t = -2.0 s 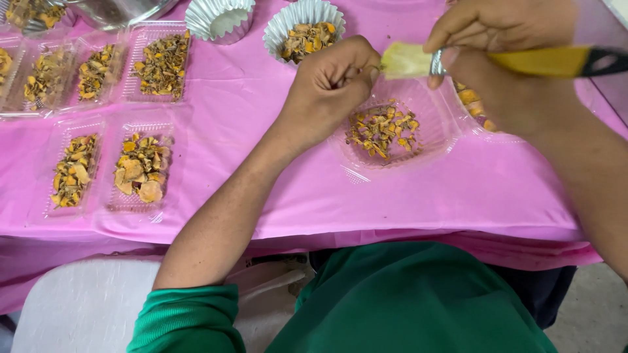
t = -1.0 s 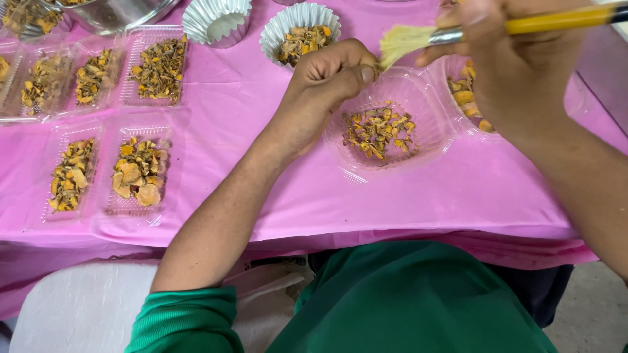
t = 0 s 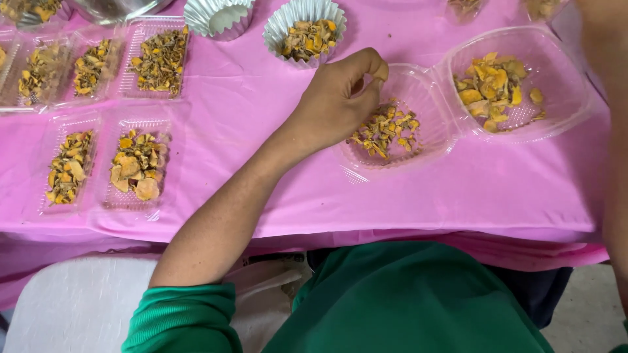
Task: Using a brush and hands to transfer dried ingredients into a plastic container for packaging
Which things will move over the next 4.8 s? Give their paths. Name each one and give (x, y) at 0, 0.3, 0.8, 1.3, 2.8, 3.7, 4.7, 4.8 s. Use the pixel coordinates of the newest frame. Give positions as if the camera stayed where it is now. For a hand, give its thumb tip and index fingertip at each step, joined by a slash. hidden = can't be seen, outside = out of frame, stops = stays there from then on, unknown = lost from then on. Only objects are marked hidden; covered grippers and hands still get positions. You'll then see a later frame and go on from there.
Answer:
yellow-handled paintbrush: (462, 59) (463, 62) (413, 81) (426, 72) (438, 68) (442, 65) (424, 104) (420, 106)
small dried turmeric piece: hidden hidden hidden hidden (392, 102) (391, 78) hidden hidden
left hand: (374, 86)/(380, 91) (357, 97)/(361, 107) (359, 116)/(374, 123) (382, 108)/(371, 107) (384, 105)/(382, 116) (387, 85)/(391, 92) (395, 139)/(382, 125) (386, 144)/(385, 134)
right hand: (517, 16)/(546, 26) (460, 80)/(422, 74) (398, 95)/(386, 90) (402, 94)/(389, 81) (406, 84)/(405, 87) (397, 83)/(402, 76) (407, 108)/(392, 104) (401, 111)/(391, 112)

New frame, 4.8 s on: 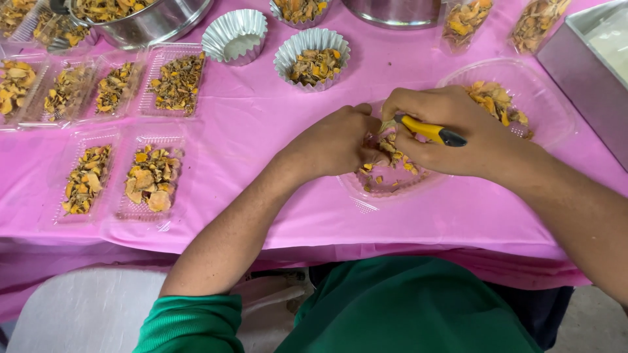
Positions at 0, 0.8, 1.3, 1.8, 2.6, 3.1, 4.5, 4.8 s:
yellow-handled paintbrush: (417, 126) (415, 127) (441, 104) (445, 105) (437, 111) (456, 115) (461, 117) (482, 109)
small dried turmeric piece: hidden hidden (388, 90) (389, 94) (385, 87) (373, 76) (368, 81) (375, 85)
left hand: (386, 160)/(385, 151) (359, 112)/(362, 105) (390, 84)/(377, 108) (387, 89)/(389, 105) (382, 97)/(369, 105) (367, 93)/(359, 98) (368, 90)/(356, 104) (374, 87)/(368, 103)
right hand: (399, 130)/(390, 131) (392, 130)/(381, 120) (388, 98)/(387, 92) (394, 98)/(394, 96) (402, 96)/(399, 69) (419, 81)/(427, 75) (413, 103)/(406, 89) (425, 90)/(414, 88)

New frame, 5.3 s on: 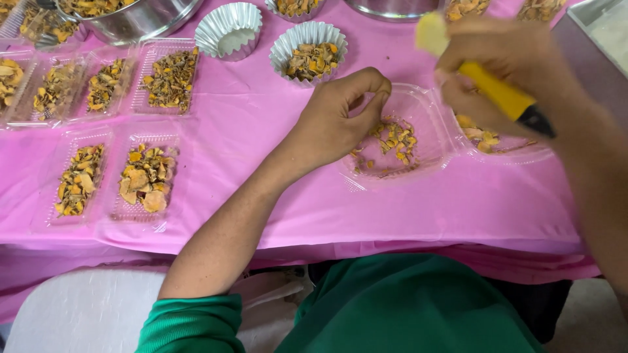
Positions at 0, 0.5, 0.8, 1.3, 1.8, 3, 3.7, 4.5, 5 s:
yellow-handled paintbrush: (485, 80) (416, 127) (410, 134) (492, 72) (425, 100) (439, 90) (436, 99) (468, 87) (454, 106)
small dried turmeric piece: hidden hidden hidden hidden (383, 109) (387, 90) (387, 95) (372, 75) (376, 77)
left hand: (383, 96)/(382, 111) (363, 126)/(360, 136) (364, 132)/(362, 139) (368, 128)/(357, 145) (376, 105)/(374, 121) (384, 95)/(376, 106) (376, 116)/(376, 115) (360, 97)/(358, 93) (367, 95)/(364, 96)
right hand: (461, 70)/(458, 87) (408, 138)/(388, 133) (417, 140)/(398, 153) (452, 107)/(460, 82) (390, 123)/(391, 100) (390, 100)/(384, 90) (387, 104)/(393, 107) (420, 65)/(434, 52) (404, 117)/(394, 121)

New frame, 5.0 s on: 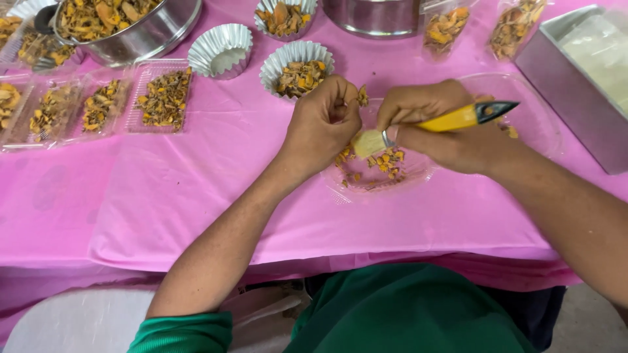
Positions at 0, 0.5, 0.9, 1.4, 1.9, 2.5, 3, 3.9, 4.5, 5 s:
yellow-handled paintbrush: (437, 123) (409, 106) (410, 106) (403, 119) (397, 143) (415, 107) (445, 110) (412, 111) (408, 141) (432, 114)
small dried turmeric piece: (362, 96) (369, 102) (370, 108) hidden hidden hidden hidden hidden hidden hidden
small dried turmeric piece: hidden hidden hidden hidden hidden (378, 111) (357, 95) (368, 105) (346, 95) (356, 97)
left hand: (355, 113)/(351, 114) (363, 104)/(359, 121) (362, 115)/(357, 125) (348, 108)/(347, 114) (352, 123)/(353, 132) (366, 131)/(368, 126) (353, 102)/(338, 116) (364, 105)/(343, 126) (347, 104)/(325, 115) (346, 99)/(326, 114)
right hand: (390, 134)/(380, 138) (370, 107)/(371, 103) (371, 107)/(371, 99) (416, 138)/(369, 129) (426, 143)/(368, 143) (389, 122)/(390, 117) (407, 92)/(407, 72) (373, 107)/(373, 104) (392, 132)/(374, 110) (407, 107)/(398, 101)

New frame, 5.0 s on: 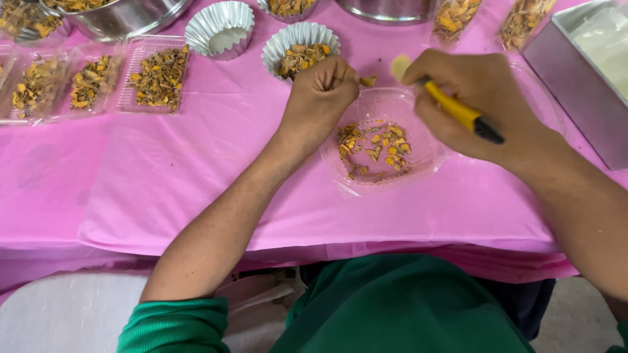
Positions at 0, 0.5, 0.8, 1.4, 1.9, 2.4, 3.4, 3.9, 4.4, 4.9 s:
yellow-handled paintbrush: (446, 101) (487, 68) (534, 65) (435, 125) (471, 121) (460, 111) (432, 106) (432, 101) (473, 94) (521, 85)
left hand: (356, 83)/(335, 97) (373, 89)/(366, 103) (343, 94)/(345, 91) (341, 104)/(341, 107) (344, 105)/(342, 111) (339, 107)/(341, 109) (342, 104)/(340, 110) (339, 109)/(342, 110) (340, 103)/(339, 109) (345, 105)/(344, 109)
right hand: (420, 92)/(411, 86) (436, 62)/(441, 69) (480, 57)/(478, 60) (473, 143)/(437, 157) (475, 135)/(445, 132) (444, 140)/(436, 127) (447, 130)/(426, 136) (440, 127)/(423, 129) unknown

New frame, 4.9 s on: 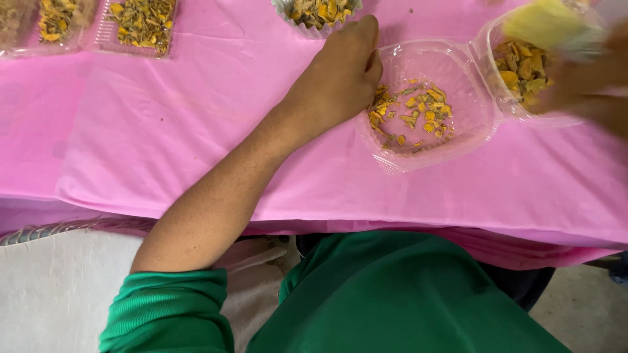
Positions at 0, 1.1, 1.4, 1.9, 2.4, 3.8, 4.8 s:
yellow-handled paintbrush: (579, 49) (488, 48) (475, 50) (491, 87) (520, 64) (492, 94) (557, 38)
small dried turmeric piece: hidden (435, 73) (428, 60) (400, 35) (411, 34) (406, 30) hidden
left hand: (365, 58)/(364, 63) (418, 72)/(413, 82) (427, 69)/(422, 77) (401, 46)/(381, 56) (399, 38)/(393, 56) (401, 38)/(401, 52) (361, 61)/(371, 49)
right hand: (515, 97)/(519, 92) (442, 71)/(448, 67) (435, 64)/(443, 53) (477, 53)/(465, 49) (493, 52)/(469, 57) (468, 70)/(447, 67) (522, 81)/(489, 51)

